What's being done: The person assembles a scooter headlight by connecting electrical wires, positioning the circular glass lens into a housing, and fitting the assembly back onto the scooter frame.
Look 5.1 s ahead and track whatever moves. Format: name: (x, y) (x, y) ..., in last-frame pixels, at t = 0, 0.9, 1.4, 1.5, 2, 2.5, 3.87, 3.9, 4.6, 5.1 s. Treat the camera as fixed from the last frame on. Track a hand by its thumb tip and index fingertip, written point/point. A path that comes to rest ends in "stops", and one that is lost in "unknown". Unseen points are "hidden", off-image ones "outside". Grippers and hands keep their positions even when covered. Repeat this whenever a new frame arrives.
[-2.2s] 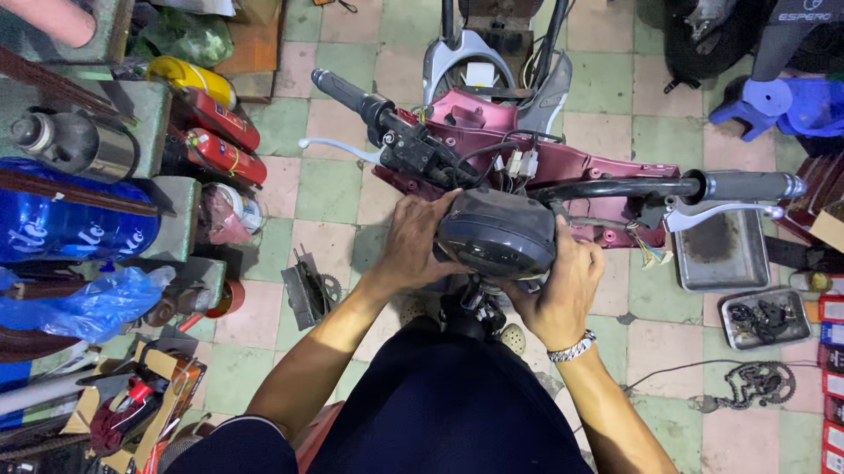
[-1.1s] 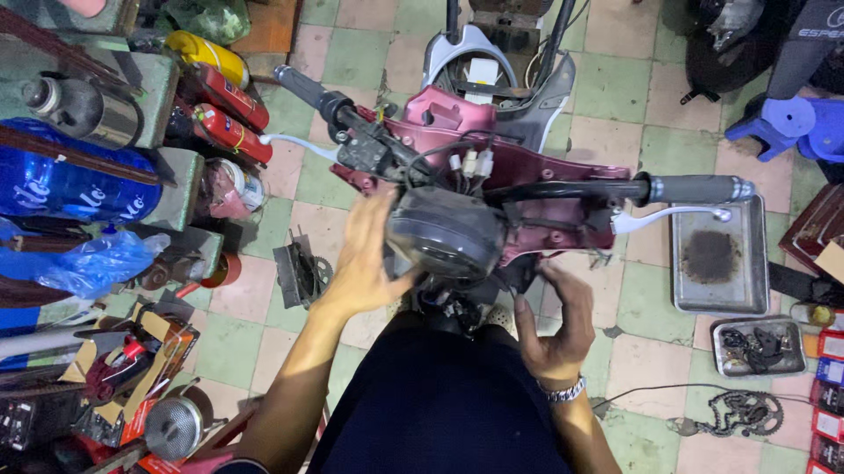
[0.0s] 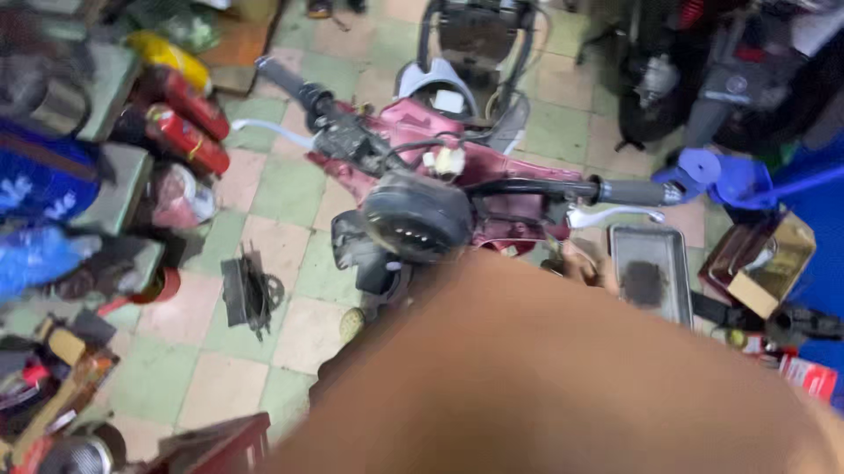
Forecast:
pink handlebar cover with white speedometer: (419, 124) (419, 124) (419, 124) (419, 124) (419, 124) (419, 124) (501, 66) (502, 58) (531, 1) (536, 18)
white connector with coloured wires: hidden (569, 231) (536, 201) (539, 203) (542, 207) (544, 200) (524, 176) (524, 175) (553, 213) (548, 224)
left hand: (641, 204)/(654, 189) (551, 237)/(568, 204) (542, 207)/(538, 190) (544, 209)/(543, 191) (533, 215)/(539, 194) (550, 198)/(547, 183) (540, 175)/(528, 167) (542, 175)/(529, 166) (564, 216)/(554, 201) (560, 231)/(545, 212)
right hand: (574, 252)/(590, 244) (567, 244)/(567, 230) (709, 176)/(701, 176) (699, 174)/(694, 171) (669, 262)/(659, 257) (678, 280)/(669, 277) (566, 113)/(537, 103) (569, 109)/(540, 99) (608, 80)/(573, 23) (616, 73)/(576, 25)

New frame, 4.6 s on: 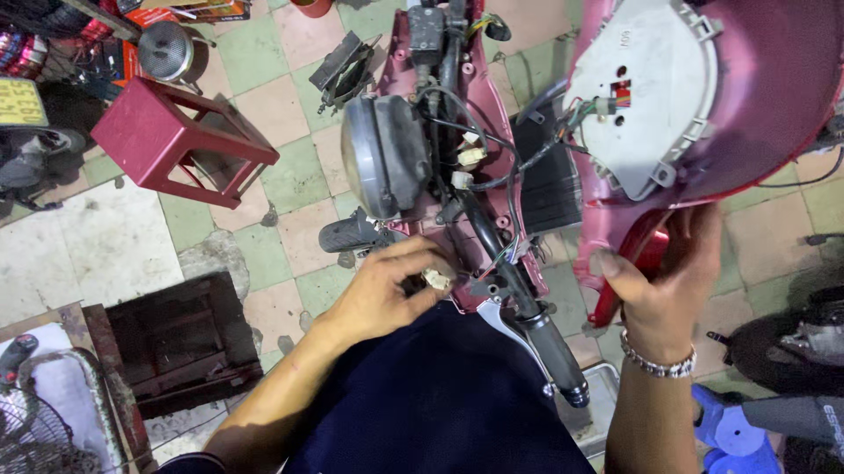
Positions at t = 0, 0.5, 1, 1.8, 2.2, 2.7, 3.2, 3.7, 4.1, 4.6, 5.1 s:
pink handlebar cover with white speedometer: (679, 105) (661, 126) (643, 122) (594, 134) (680, 180) (642, 168) (574, 154) (543, 161) (529, 176) (541, 172) (530, 167)
white connector with coloured wires: (437, 279) (432, 281) (426, 289) (442, 320) (448, 314) (455, 306) (455, 306) (455, 306) (447, 311) (452, 303) (452, 303)
left hand: (441, 291)/(449, 273) (430, 295)/(440, 271) (424, 303)/(433, 277) (431, 339)/(436, 317) (455, 340)/(457, 327) (500, 354)/(494, 342) (513, 372)/(513, 346) (498, 348)/(489, 328) (470, 329)/(458, 313) (468, 303)/(484, 285) (466, 289)/(493, 275)
right hand: (598, 256)/(681, 176) (610, 260)/(683, 182) (601, 254)/(689, 171) (581, 256)/(639, 193) (668, 292)/(698, 245) (691, 226)/(662, 188) (637, 160)/(603, 153) (596, 212)/(575, 213) (590, 226)/(574, 217) (582, 247)/(569, 223) (581, 253)/(570, 237)

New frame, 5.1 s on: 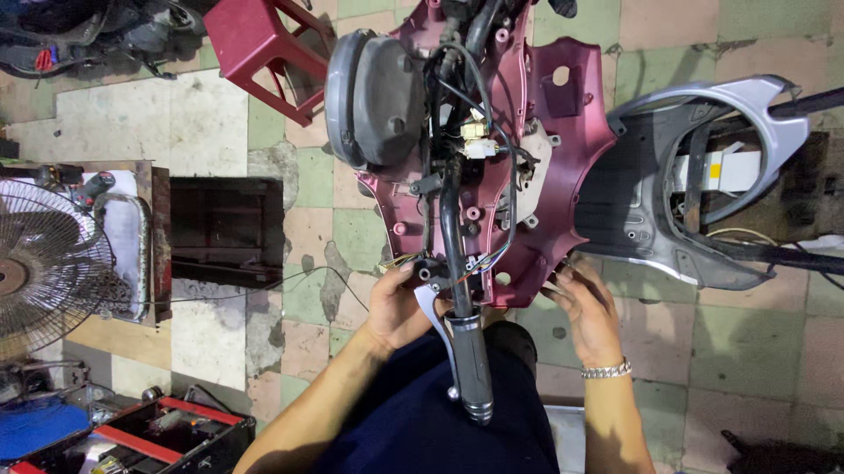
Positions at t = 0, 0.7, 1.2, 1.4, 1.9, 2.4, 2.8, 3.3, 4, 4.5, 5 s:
pink handlebar cover with white speedometer: (554, 171) (608, 116) stops
white connector with coloured wires: (388, 266) (388, 266) (388, 266) (388, 266) (388, 266) (389, 271) (393, 290) (394, 254) (397, 258) (397, 258) (390, 264)
left hand: (412, 264)/(445, 261) (421, 317)/(436, 316) (376, 344)/(385, 337) (366, 347)/(373, 340) (392, 340)/(402, 330) (392, 283)/(388, 254) (398, 291)/(391, 279) (398, 257)/(397, 241) (374, 219)/(391, 210) (397, 219)/(416, 214) (381, 269)/(398, 258)
right hand: (567, 279)/(567, 260) (566, 315)/(555, 297) (464, 322)/(468, 310) (454, 347)/(458, 332) (501, 364)/(501, 347) (546, 371)/(537, 362) (563, 317)/(570, 296) (485, 241)/(485, 227) (490, 222)/(488, 206) (500, 235)/(505, 208) (490, 282)/(491, 251)

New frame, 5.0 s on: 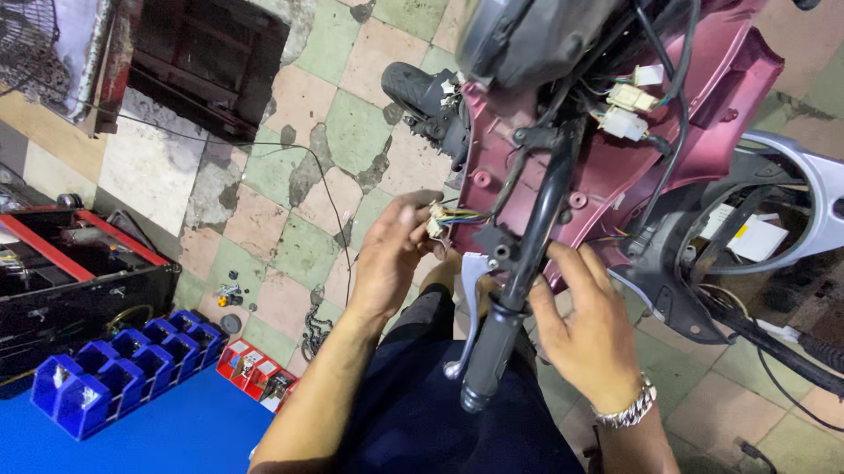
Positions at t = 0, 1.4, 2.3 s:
left hand: (412, 213)/(434, 206) (529, 355)/(529, 353) (617, 193)/(631, 175)
right hand: (534, 282)/(548, 248) (562, 388)/(568, 376) (569, 366)/(578, 355)

